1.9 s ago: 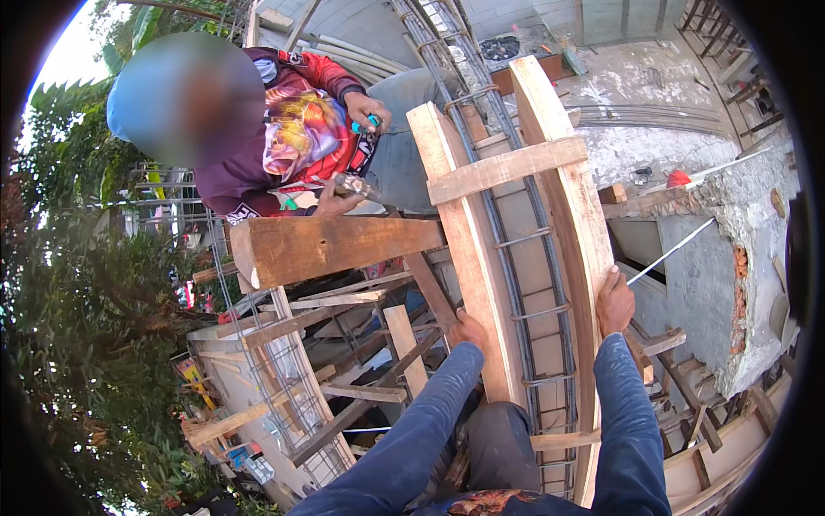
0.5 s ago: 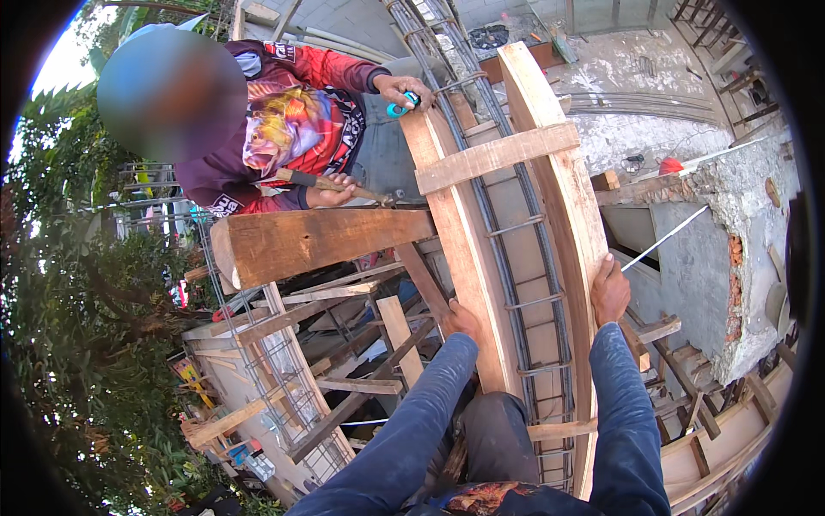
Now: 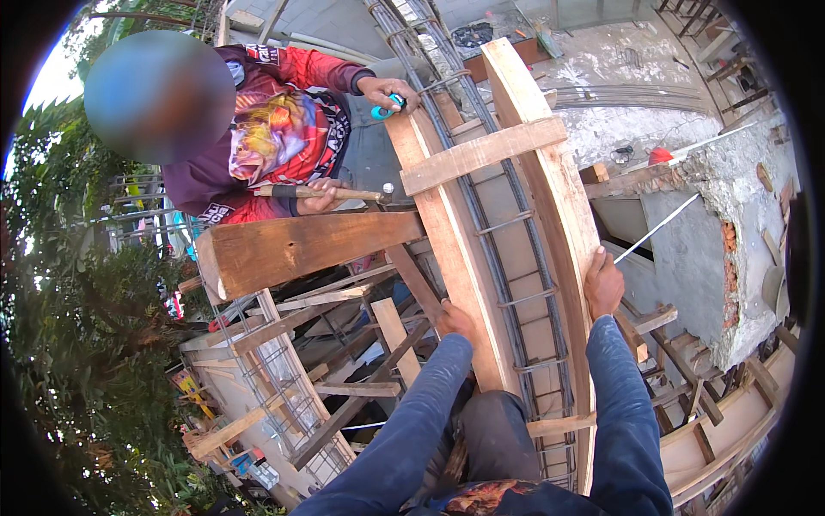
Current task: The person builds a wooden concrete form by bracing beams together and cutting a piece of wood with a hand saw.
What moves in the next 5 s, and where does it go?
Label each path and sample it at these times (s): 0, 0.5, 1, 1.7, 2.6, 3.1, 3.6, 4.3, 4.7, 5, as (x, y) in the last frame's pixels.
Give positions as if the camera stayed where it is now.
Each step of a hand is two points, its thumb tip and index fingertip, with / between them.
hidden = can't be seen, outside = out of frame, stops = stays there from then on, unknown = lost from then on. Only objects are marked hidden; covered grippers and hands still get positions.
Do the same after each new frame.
left hand: (441, 300)/(452, 312) (443, 291)/(452, 310) (445, 291)/(454, 308) (444, 291)/(455, 309) (437, 281)/(446, 284) (463, 268)/(449, 261) (457, 261)/(432, 259) (438, 252)/(418, 257) (457, 256)/(445, 264) (466, 257)/(446, 257)
right hand: (601, 249)/(602, 260) (600, 248)/(601, 259) (602, 248)/(603, 260) (603, 246)/(602, 261) (603, 244)/(600, 244) (597, 235)/(588, 244) (585, 232)/(588, 233) (567, 239)/(588, 237) (572, 239)/(594, 241) (582, 232)/(598, 242)

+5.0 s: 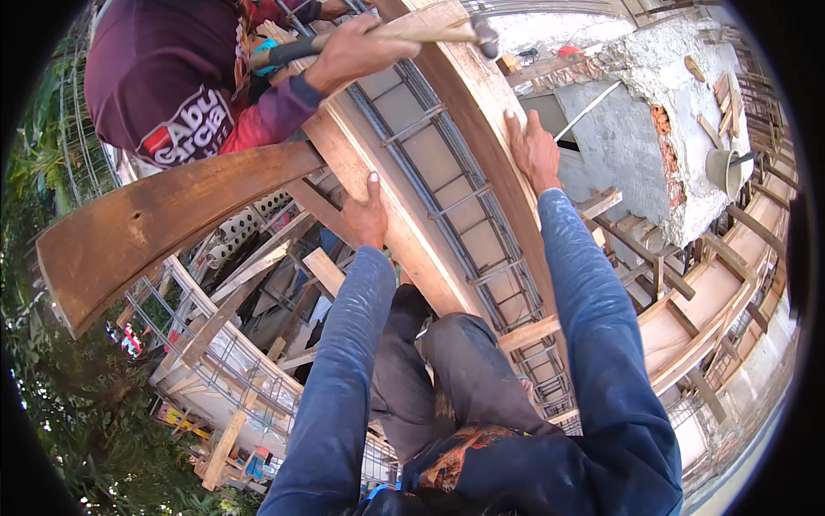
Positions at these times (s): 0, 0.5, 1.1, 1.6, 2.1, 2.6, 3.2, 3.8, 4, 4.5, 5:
left hand: (377, 177)/(355, 184) (370, 174)/(342, 188) (367, 179)/(349, 191) (365, 177)/(350, 204) (361, 175)/(344, 188) (364, 176)/(344, 183) (374, 176)/(352, 178) (369, 177)/(341, 175) (381, 177)/(335, 175) (373, 178)/(325, 192) (380, 177)/(335, 191)
right hand: (504, 119)/(525, 128) (515, 118)/(525, 128) (532, 149)/(543, 165) (537, 155)/(556, 151) (538, 151)/(569, 143) (540, 149)/(569, 141) (536, 148)/(575, 142) (535, 149)/(558, 144) (531, 152)/(551, 149) (529, 152)/(535, 162) (538, 157)/(538, 167)

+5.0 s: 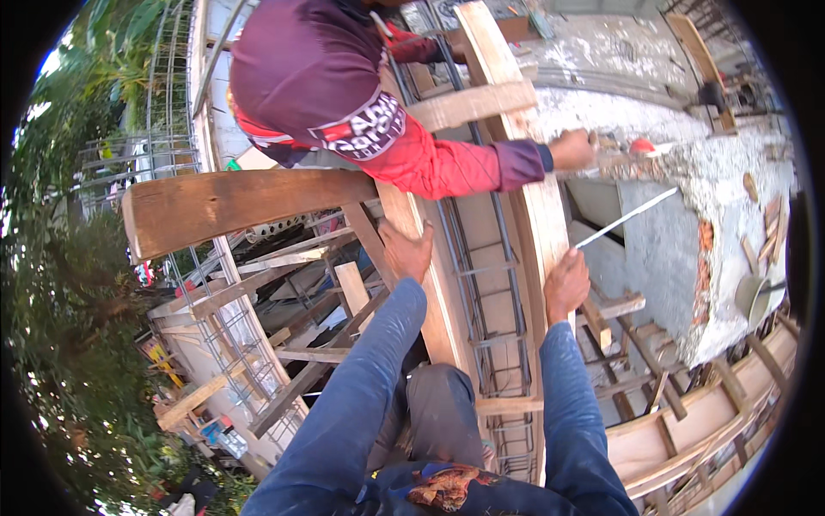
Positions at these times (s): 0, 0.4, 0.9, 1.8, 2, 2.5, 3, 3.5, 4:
left hand: (428, 222)/(385, 220) (435, 227)/(394, 224) (424, 223)/(383, 223) (416, 215)/(376, 219) (417, 214)/(378, 218) (413, 215)/(377, 219) (405, 214)/(370, 219) stops
right hand: (572, 248)/(570, 257) (576, 253)/(573, 263) (566, 247)/(564, 260) (559, 241)/(558, 257) (557, 242)/(559, 255) (560, 244)/(561, 256) (551, 246)/(555, 258) (547, 245)/(552, 259) (555, 245)/(560, 257)

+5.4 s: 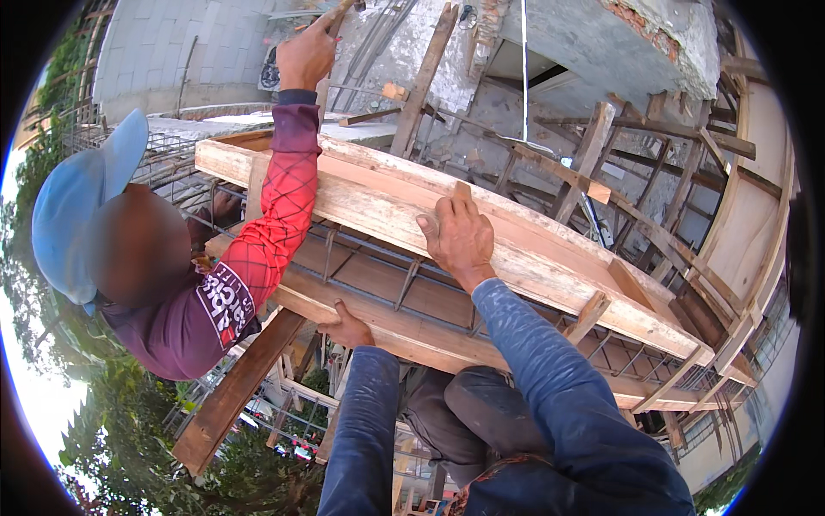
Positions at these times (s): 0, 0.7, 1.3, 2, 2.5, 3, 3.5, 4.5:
left hand: (336, 300)/(329, 322) (347, 294)/(333, 318) (349, 291)/(339, 314) (349, 289)/(340, 311) (353, 286)/(341, 308) (352, 291)/(339, 316) (347, 295)/(333, 319) (336, 304)/(321, 321)
right hand: (416, 218)/(444, 214) (430, 207)/(450, 202) (428, 206)/(456, 203) (425, 196)/(459, 179) (425, 191)/(457, 174) (433, 201)/(463, 193) (425, 217)/(450, 207) (415, 221)/(442, 215)

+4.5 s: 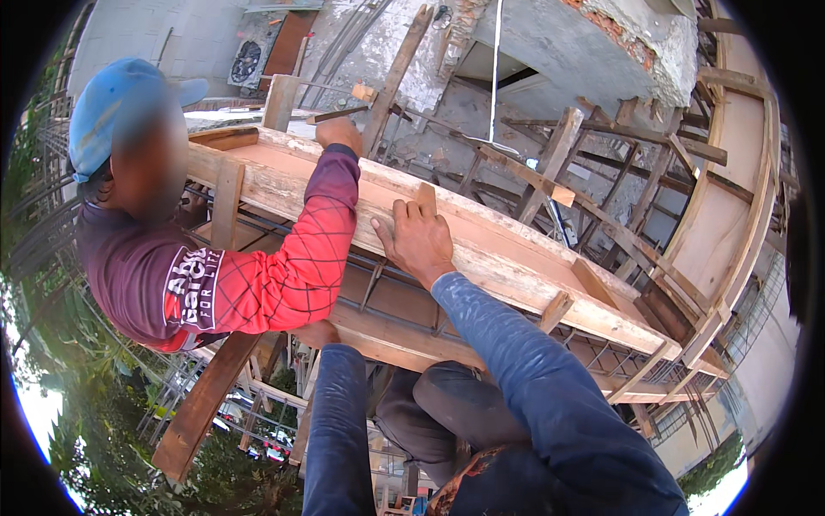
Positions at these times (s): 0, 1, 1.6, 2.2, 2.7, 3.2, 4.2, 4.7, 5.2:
left hand: (301, 302)/(287, 319) (299, 295)/(283, 323) (296, 296)/(285, 321) (295, 294)/(289, 321) (298, 294)/(290, 319) (302, 294)/(294, 316) (318, 288)/(307, 312) stops
right hand: (380, 221)/(407, 215) (374, 218)/(401, 213) (371, 217)/(399, 213) (371, 217)/(398, 213) (373, 216)/(398, 212) (377, 214)/(404, 212) (398, 201)/(421, 197) stops

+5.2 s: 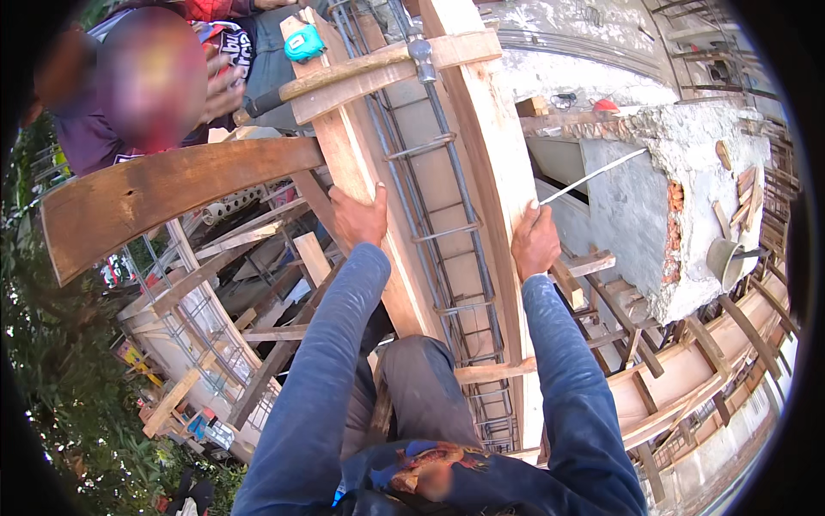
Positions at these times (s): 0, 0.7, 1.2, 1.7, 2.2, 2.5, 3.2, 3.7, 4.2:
left hand: (383, 185)/(345, 194) (383, 185)/(345, 193) (384, 184)/(345, 193) (383, 184)/(347, 194) (384, 184)/(343, 192) (384, 184)/(343, 191) (384, 184)/(346, 194) (378, 179)/(350, 187) (366, 240)/(378, 252)
right hand: (534, 203)/(538, 214) (534, 203)/(538, 214) (534, 202)/(539, 215) (535, 202)/(540, 216) (534, 202)/(539, 215) (535, 201)/(540, 214) (535, 202)/(539, 216) (538, 197)/(543, 206) (545, 193)/(552, 201)

